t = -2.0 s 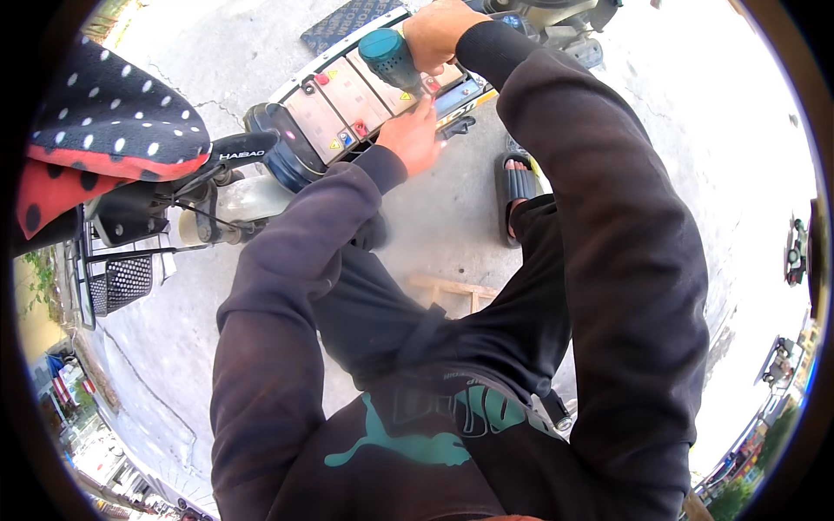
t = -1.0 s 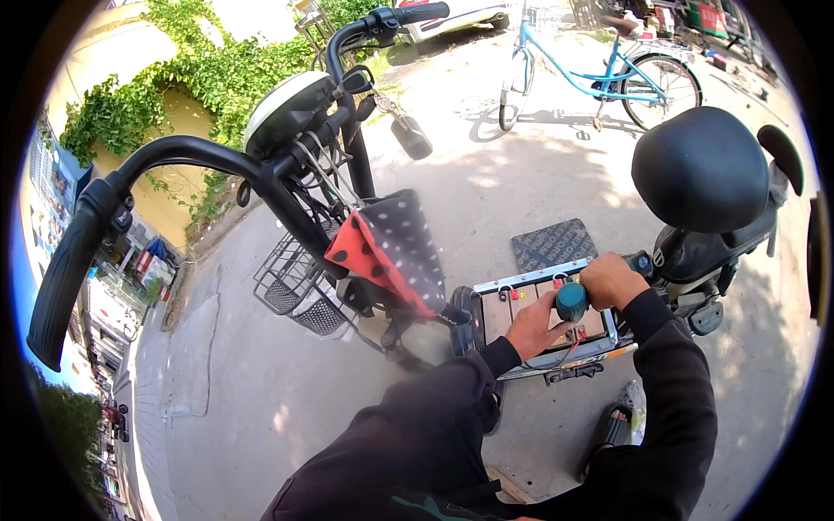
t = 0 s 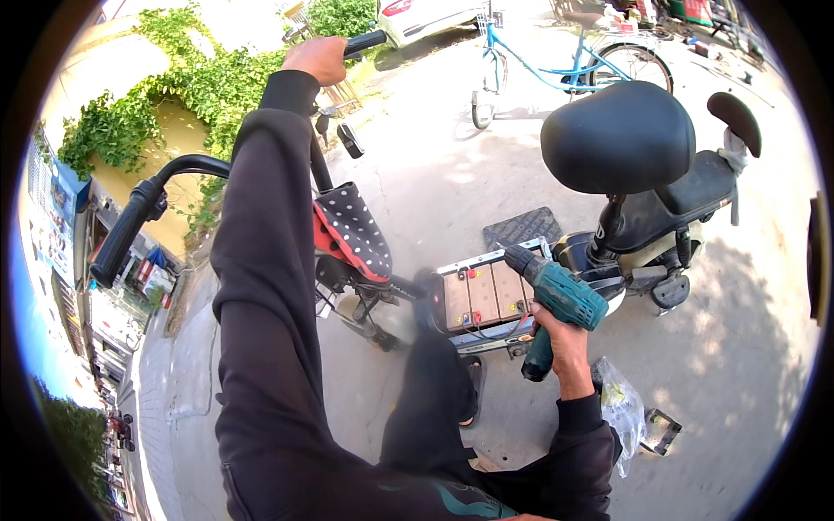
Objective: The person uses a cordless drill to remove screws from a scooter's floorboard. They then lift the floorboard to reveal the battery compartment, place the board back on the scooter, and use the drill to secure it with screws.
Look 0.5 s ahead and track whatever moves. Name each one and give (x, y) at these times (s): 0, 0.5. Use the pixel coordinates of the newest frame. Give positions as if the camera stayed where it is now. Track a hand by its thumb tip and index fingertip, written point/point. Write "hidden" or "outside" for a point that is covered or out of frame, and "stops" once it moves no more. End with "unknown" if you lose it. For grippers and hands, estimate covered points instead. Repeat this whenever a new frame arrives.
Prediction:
left hand: (336, 64)/(334, 55) (349, 46)/(342, 40)

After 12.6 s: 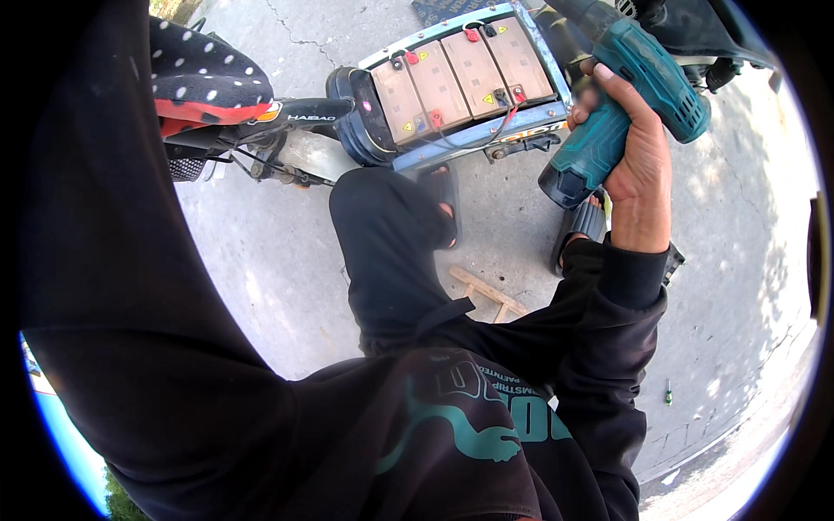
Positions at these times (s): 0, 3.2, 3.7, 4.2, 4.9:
teal cordless drill: (631, 81) (633, 94) (647, 106) (710, 217) (705, 229)
right hand: (600, 71)/(590, 69) (600, 79)/(594, 78) (602, 86)/(590, 81) (605, 112)/(601, 107) (618, 116)/(611, 110)

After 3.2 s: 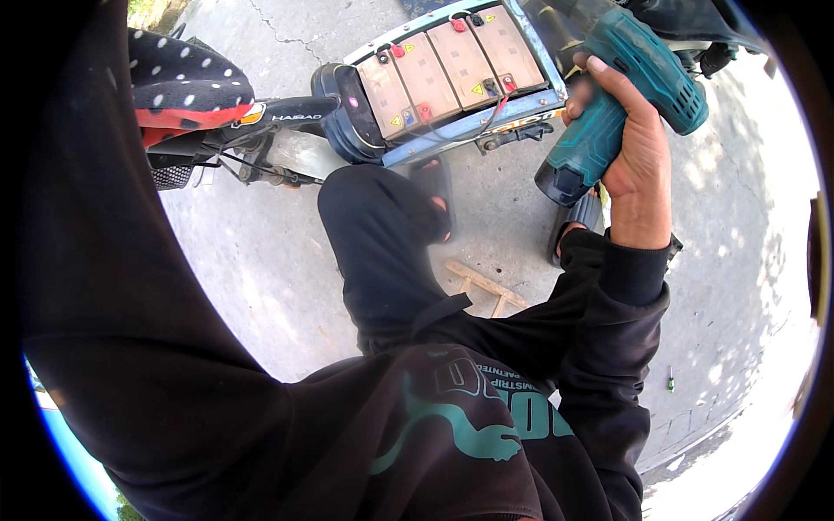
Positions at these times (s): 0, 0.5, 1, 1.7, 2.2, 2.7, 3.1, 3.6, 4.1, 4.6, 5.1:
teal cordless drill: (631, 76) (634, 79) (650, 111) (665, 125) (659, 121) (670, 114) (672, 121) (546, 215) (528, 227) (526, 234) (526, 234)
red and black battery cable: (469, 137) (469, 137) (469, 137) (469, 137) (469, 137) (469, 137) (469, 137) (469, 137) (476, 122) (480, 115) (481, 106)
right hand: (592, 64)/(585, 63) (594, 72)/(581, 66) (599, 98)/(594, 93) (612, 102)/(604, 96) (610, 100)/(604, 98) (616, 92)/(608, 90) (618, 100)/(613, 96) (529, 225)/(532, 224) (517, 236)/(522, 234) (509, 123)/(517, 109) (502, 108)/(515, 96)

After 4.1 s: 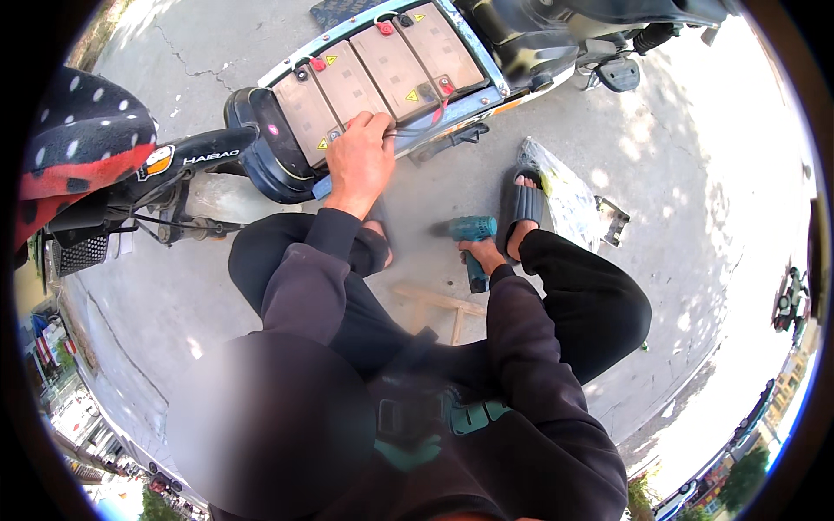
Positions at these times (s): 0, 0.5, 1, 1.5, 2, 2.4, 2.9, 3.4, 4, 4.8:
red and black battery cable: (417, 132) (419, 123) (419, 113) (427, 112) (433, 105) (433, 111) (425, 108) (406, 115) hidden hidden
left hand: (393, 134)/(392, 127) (390, 129)/(391, 122) (395, 120)/(392, 114) (394, 137)/(402, 124) (401, 142)/(401, 124) (405, 148)/(403, 124) (410, 147)/(418, 112) (374, 173)/(375, 149) (374, 163)/(369, 145) (319, 26)/(310, 33)
right hand: (461, 243)/(466, 239) (449, 128)/(457, 111) (440, 112)/(452, 97) (451, 110)/(453, 96) (471, 121)/(473, 92) (475, 125)/(471, 93) (464, 128)/(446, 93) (439, 131)/(433, 107) (432, 133)/(426, 117) (420, 74)/(431, 18)

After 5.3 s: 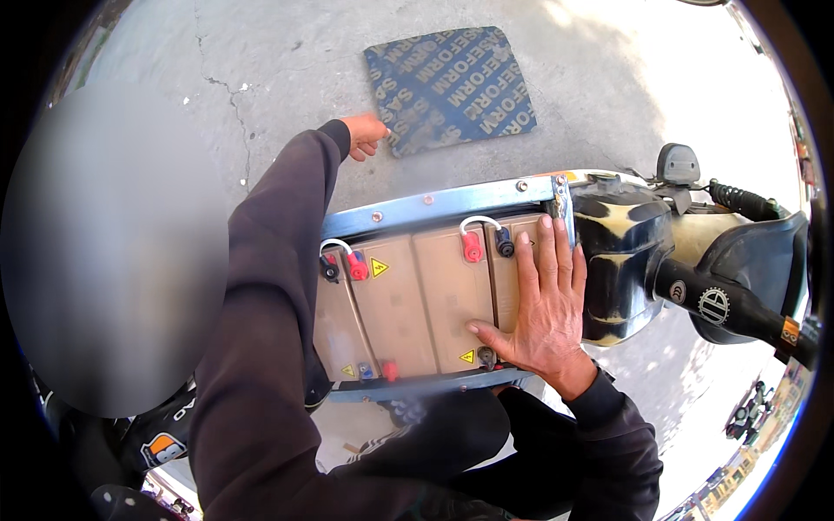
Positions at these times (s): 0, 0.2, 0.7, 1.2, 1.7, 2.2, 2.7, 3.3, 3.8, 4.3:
dark board with printed lettering: (450, 90) (451, 90) (457, 90) (455, 88) (492, 91) (495, 89) (496, 89) (503, 99) (516, 109) (525, 113)
left hand: (391, 130)/(378, 135) (400, 131)/(384, 133) (402, 124)/(384, 131) (395, 109)/(380, 110) (424, 127)/(417, 100) (421, 96)/(411, 101) (429, 102)/(409, 85) (435, 108)/(407, 71) (456, 141)/(428, 89) (454, 136)/(435, 87)
right hand: (477, 321)/(525, 236) (474, 324)/(521, 239) (473, 323)/(520, 237) (475, 324)/(522, 241) (475, 324)/(519, 236) (473, 323)/(516, 240) (472, 321)/(514, 242) stops

